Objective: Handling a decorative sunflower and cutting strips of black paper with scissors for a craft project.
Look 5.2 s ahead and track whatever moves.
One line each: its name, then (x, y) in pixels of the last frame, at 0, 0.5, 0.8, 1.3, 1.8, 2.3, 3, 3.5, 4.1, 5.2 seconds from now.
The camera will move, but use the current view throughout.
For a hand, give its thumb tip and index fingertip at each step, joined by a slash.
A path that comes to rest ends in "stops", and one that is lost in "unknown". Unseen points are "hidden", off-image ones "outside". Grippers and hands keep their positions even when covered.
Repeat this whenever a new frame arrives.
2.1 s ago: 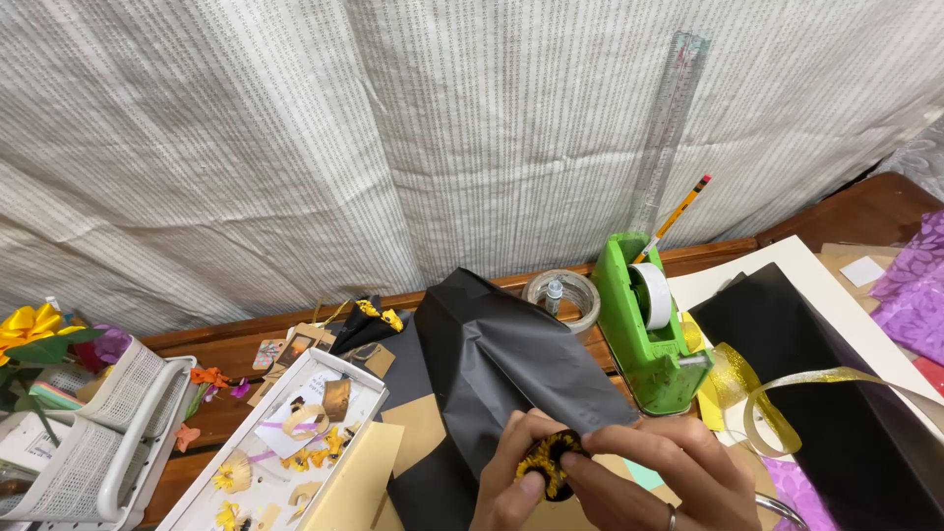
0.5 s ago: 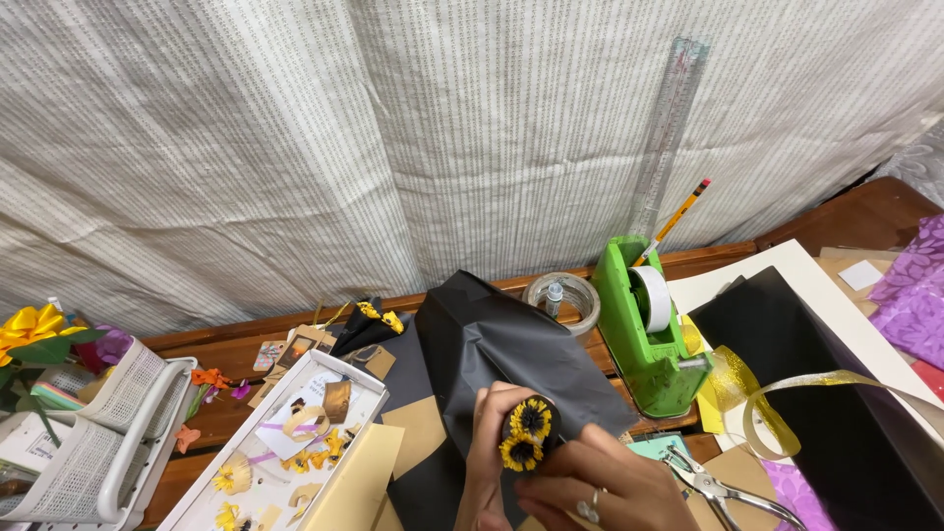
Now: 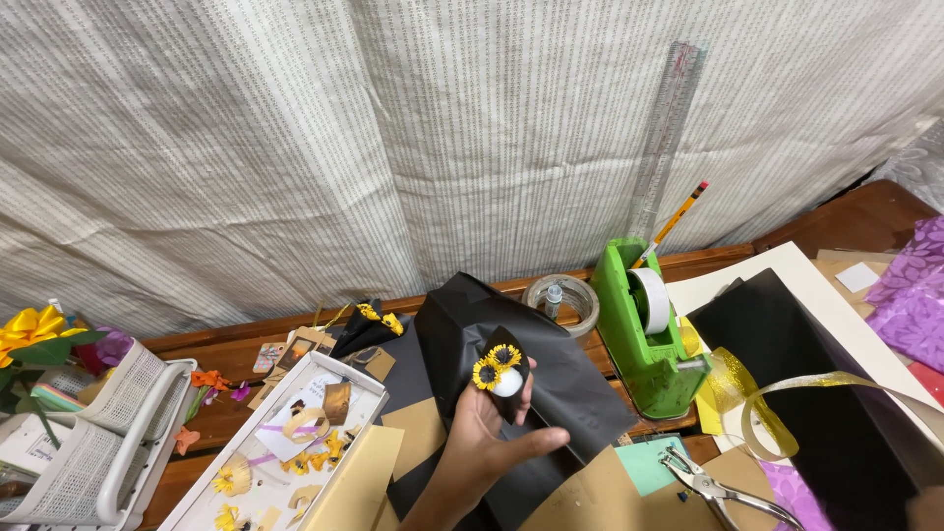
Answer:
mini sunflower bouquet in black paper cone: (501, 375) (523, 405) (531, 438) (518, 435) (567, 502) (574, 507) (553, 496) (548, 483) (543, 468) (520, 446)
left hand: (559, 433)/(535, 363) (565, 432)/(555, 404) (575, 445)/(553, 433) (589, 441)/(547, 452) (630, 497)/(584, 494) (636, 503)/(595, 503) (619, 487)/(571, 489) (614, 477)/(570, 477) (606, 463)/(568, 460) (508, 470)/(559, 427)
right hand: (899, 491)/(895, 497) (701, 455)/(675, 435) (593, 474)/(558, 468) (654, 455)/(634, 452) (669, 451)/(655, 429) (672, 460)/(658, 436) (670, 464)/(652, 442) (672, 468)/(647, 446) (668, 477)/(629, 462) (629, 421)/(610, 416)

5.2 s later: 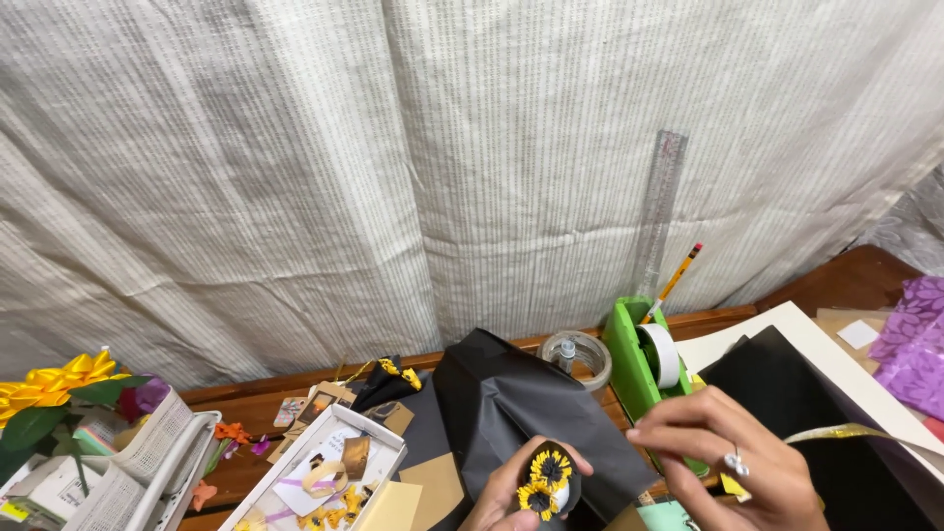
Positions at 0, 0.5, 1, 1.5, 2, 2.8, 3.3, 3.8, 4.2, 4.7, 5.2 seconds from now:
mini sunflower bouquet in black paper cone: (547, 482) (523, 460) (487, 413) (497, 420) (514, 436) (504, 437) (508, 422) (515, 427) (510, 428) (529, 441) (524, 438)
left hand: (539, 500)/(584, 468) (510, 464)/(554, 457) (467, 399)/(514, 410) (533, 447)/(531, 413) (536, 447)/(536, 423) (504, 433)/(518, 409) (536, 452)/(534, 413) (512, 430)/(532, 433) (505, 423)/(522, 420) (525, 444)/(534, 403) (511, 431)/(541, 405)
right hand: (650, 444)/(633, 440) (642, 480)/(609, 455) (600, 399)/(591, 417) (571, 423)/(550, 400) (557, 455)/(519, 443) (547, 474)/(504, 450) (564, 441)/(524, 416) (563, 435)/(517, 416) (562, 435)/(519, 416) (538, 439)/(529, 429) (533, 441)/(539, 438)

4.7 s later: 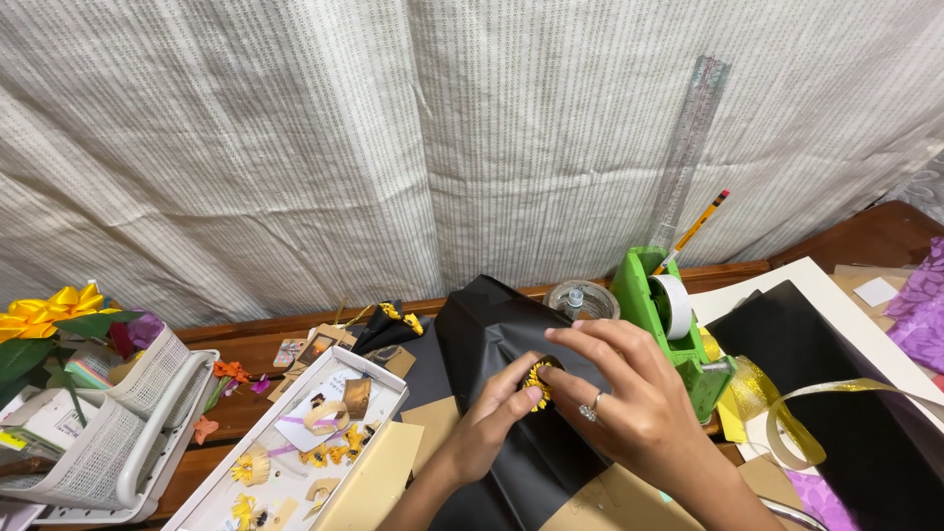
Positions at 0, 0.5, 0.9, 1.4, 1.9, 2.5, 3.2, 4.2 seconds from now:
mini sunflower bouquet in black paper cone: (540, 383) (535, 380) (533, 379) (533, 379) (535, 380) (537, 378) (504, 354) (529, 384)
left hand: (534, 387)/(542, 348) (520, 374)/(551, 350) (509, 376)/(529, 347) (518, 381)/(527, 350) (500, 369)/(542, 351) (511, 426)/(561, 356) (534, 447)/(530, 335) (542, 400)/(534, 367)
right hand: (551, 380)/(544, 370) (547, 382)/(553, 379) (553, 388)/(552, 370) (550, 389)/(548, 377) (578, 405)/(533, 391) (541, 422)/(532, 378) (643, 516)/(646, 520) (635, 446)/(620, 415)

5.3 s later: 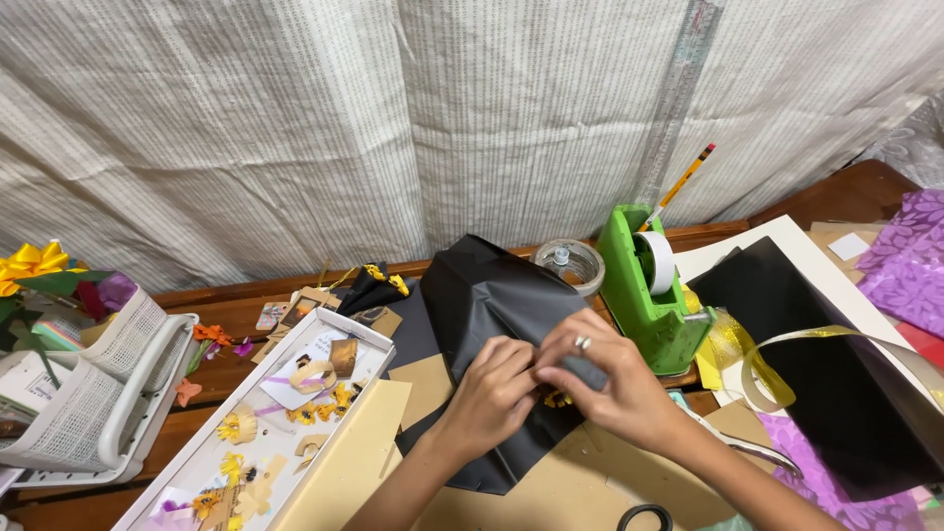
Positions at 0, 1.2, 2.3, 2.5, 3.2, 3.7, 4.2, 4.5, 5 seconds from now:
mini sunflower bouquet in black paper cone: (552, 388) (582, 367) (637, 394) (629, 394) (532, 346) (515, 330) (529, 329) (517, 323) (538, 316)
left hand: (531, 381)/(547, 371) (578, 418)/(566, 357) (647, 434)/(623, 404) (627, 416)/(614, 390) (555, 371)/(528, 355) (531, 350)/(522, 346) (547, 358)/(525, 359) (536, 349)/(526, 336) (556, 377)/(544, 361)
right hand: (538, 374)/(541, 375) (581, 398)/(584, 368) (685, 349)/(678, 338) (688, 351)/(683, 336) (525, 398)/(541, 402) (540, 395)/(532, 394) (532, 392)/(532, 403) (532, 397)/(528, 397) (550, 380)/(546, 381)

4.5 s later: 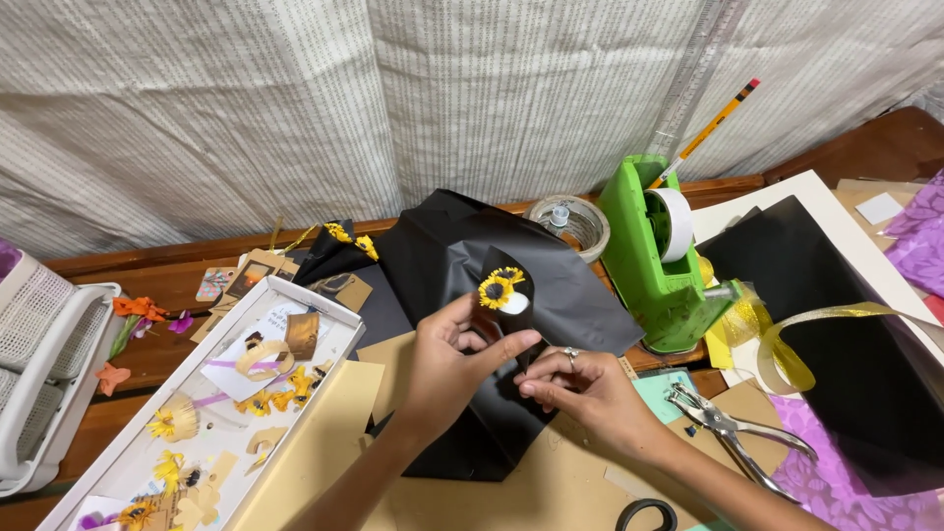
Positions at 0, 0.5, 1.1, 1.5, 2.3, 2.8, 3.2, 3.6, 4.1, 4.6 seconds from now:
mini sunflower bouquet in black paper cone: (509, 302) (535, 295) (538, 319) (540, 349) (548, 325) (530, 324) (572, 277) (524, 258) (523, 240) (512, 250)
left hand: (534, 338)/(522, 321) (557, 372)/(542, 351) (546, 359)/(545, 359) (565, 376)/(544, 360) (560, 372)/(543, 352) (551, 356)/(535, 352) (545, 362)/(528, 318) (555, 330)/(532, 283) (536, 300)/(517, 256) (538, 312)/(519, 277)
right hand: (525, 387)/(520, 385) (547, 371)/(542, 370) (538, 372)/(532, 371) (543, 370)/(533, 365) (543, 360)/(536, 356) (538, 360)/(541, 372) (557, 329)/(561, 336) (528, 318)/(525, 316) (525, 324)/(524, 323) (519, 321)/(514, 308)

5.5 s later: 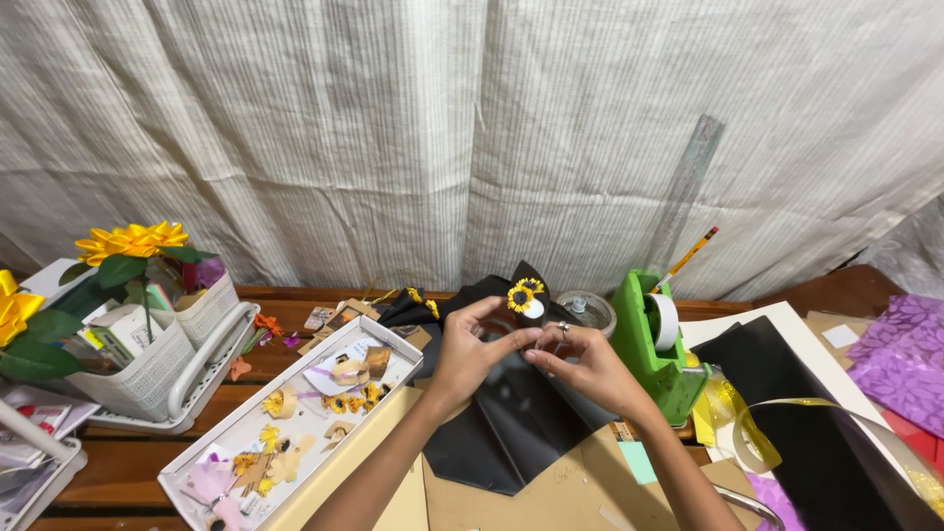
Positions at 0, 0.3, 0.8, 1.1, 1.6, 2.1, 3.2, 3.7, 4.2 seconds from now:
mini sunflower bouquet in black paper cone: (528, 301) (525, 297) (538, 310) (537, 311) (528, 307) (521, 304) (536, 321) (548, 320) (538, 318)
right hand: (528, 360)/(528, 357) (533, 357)/(528, 350) (534, 364)/(537, 362) (535, 364)/(537, 361) (534, 362)/(529, 354) (531, 362)/(543, 367) (580, 326)/(572, 315) (573, 324)/(567, 314) (562, 335)/(565, 309)

